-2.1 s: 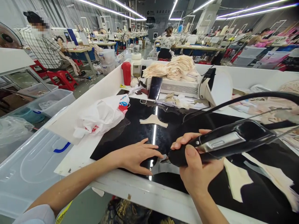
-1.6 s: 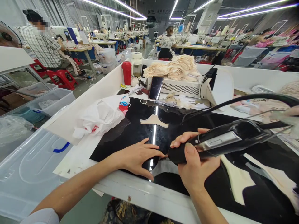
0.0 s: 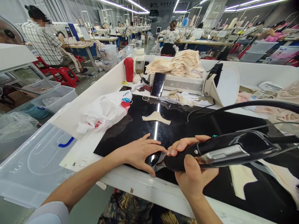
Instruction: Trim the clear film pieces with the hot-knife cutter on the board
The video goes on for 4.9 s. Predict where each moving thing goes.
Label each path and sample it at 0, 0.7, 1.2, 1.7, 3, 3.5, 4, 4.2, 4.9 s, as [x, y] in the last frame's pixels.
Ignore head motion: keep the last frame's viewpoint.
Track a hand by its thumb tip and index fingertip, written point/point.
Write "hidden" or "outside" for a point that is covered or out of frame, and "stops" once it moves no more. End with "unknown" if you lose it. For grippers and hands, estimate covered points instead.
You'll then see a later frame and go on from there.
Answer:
black hot-knife cutter: [219, 152] [227, 151] [250, 148] [224, 137] [228, 147] [233, 159] [240, 157] [234, 153] [246, 149]
clear film piece: [160, 164] [162, 161] [159, 152] [159, 154] [162, 157] [161, 158] [162, 158] [162, 157] [166, 156]
left hand: [157, 177]/[169, 154] [155, 175]/[165, 159] [146, 135]/[152, 138] [161, 175]/[167, 151] [164, 176]/[170, 153] [164, 177]/[171, 153] [164, 177]/[171, 153] [164, 177]/[171, 153] [161, 162]/[158, 163]
right hand: [184, 151]/[196, 139] [189, 150]/[201, 138] [211, 144]/[226, 135] [193, 135]/[208, 128] [195, 143]/[210, 133] [198, 156]/[211, 143] [203, 153]/[218, 141] [196, 150]/[210, 139] [209, 145]/[225, 135]

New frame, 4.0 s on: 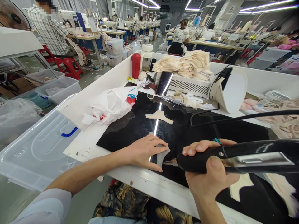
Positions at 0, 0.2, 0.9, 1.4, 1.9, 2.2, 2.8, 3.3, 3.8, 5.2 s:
black hot-knife cutter: [243, 159] [237, 155] [251, 152] [255, 146] [234, 148] [237, 154] [243, 148] [236, 151] [231, 154] [257, 153]
left hand: [162, 173]/[171, 151] [162, 173]/[171, 151] [161, 159]/[158, 160] [160, 161]/[165, 158] [159, 163]/[167, 159] [160, 162]/[167, 159] [159, 166]/[168, 162] [157, 169]/[167, 163] [156, 171]/[165, 163] [161, 170]/[168, 163]
right hand: [206, 152]/[222, 143] [200, 149]/[215, 140] [213, 146]/[229, 138] [216, 140]/[232, 134] [197, 146]/[212, 137] [199, 150]/[215, 140] [204, 143]/[220, 136] [196, 147]/[213, 138] [192, 149]/[206, 140] [211, 146]/[229, 140]

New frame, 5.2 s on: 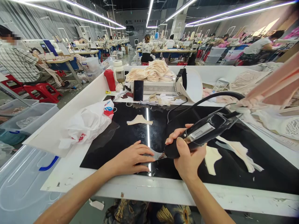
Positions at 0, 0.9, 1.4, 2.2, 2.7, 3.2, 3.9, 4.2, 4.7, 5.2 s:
black hot-knife cutter: [199, 133] [203, 132] [210, 132] [211, 126] [229, 121] stops
clear film piece: [153, 155] [155, 155] [156, 155] [148, 157] [147, 154] [141, 140] [140, 120] stops
left hand: [150, 173]/[156, 163] [149, 172]/[156, 165] [149, 171]/[156, 165] [143, 151]/[145, 147] [143, 149]/[143, 151] [143, 137]/[142, 131] [137, 119]/[137, 122] stops
right hand: [176, 137]/[187, 128] [181, 135]/[191, 128] [187, 134]/[199, 128] [189, 131]/[195, 124] [191, 147]/[195, 145] [150, 138]/[149, 142] [144, 118]/[143, 121] [145, 120]/[144, 122] [145, 119]/[144, 119] [156, 168]/[154, 170]

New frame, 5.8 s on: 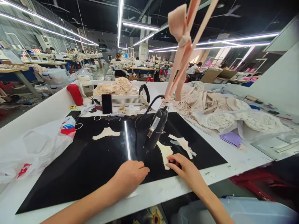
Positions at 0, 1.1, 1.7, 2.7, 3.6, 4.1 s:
clear film piece: hidden [180, 123] [160, 172] [116, 178] [117, 168] [118, 166]
left hand: [145, 172]/[147, 173] [162, 171]/[164, 165] [144, 158]/[146, 171] [121, 165]/[122, 169] [114, 154]/[116, 153] [112, 152]/[111, 150]
right hand: [168, 163]/[168, 163] [190, 121]/[186, 122] [158, 166]/[150, 159] [131, 173]/[129, 177] [136, 169]/[134, 169] [182, 147]/[179, 144]

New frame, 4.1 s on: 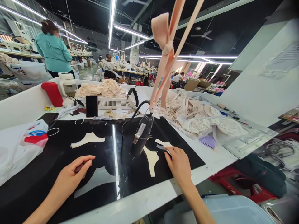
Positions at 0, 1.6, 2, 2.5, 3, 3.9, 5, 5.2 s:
clear film piece: [163, 148] [118, 191] [112, 192] [109, 197] [108, 196] [100, 196] [95, 193] [93, 195]
left hand: [93, 162]/[93, 159] [117, 203]/[121, 193] [117, 197]/[113, 202] [114, 192]/[105, 196] [102, 190]/[94, 200] [92, 202]/[82, 211] [79, 187]/[74, 206] [78, 185]/[71, 207]
right hand: [167, 152]/[165, 149] [125, 187]/[125, 189] [111, 197]/[112, 197] unknown

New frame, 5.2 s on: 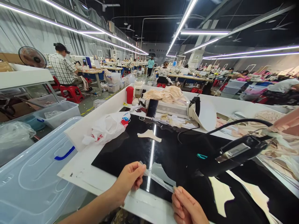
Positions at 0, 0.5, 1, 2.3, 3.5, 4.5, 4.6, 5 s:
clear film piece: [158, 179] [155, 182] [155, 195] [162, 188] [159, 172] stops
left hand: [148, 164]/[139, 176] [146, 162]/[138, 173] [148, 172]/[143, 179] [162, 183]/[155, 186] [154, 170]/[151, 173] [154, 170]/[150, 173] [153, 170]/[150, 172] [157, 170]/[156, 173]
right hand: [175, 187]/[178, 201] [172, 193]/[176, 211] [176, 200]/[162, 202] [172, 183]/[169, 180] [164, 176]/[160, 172] stops

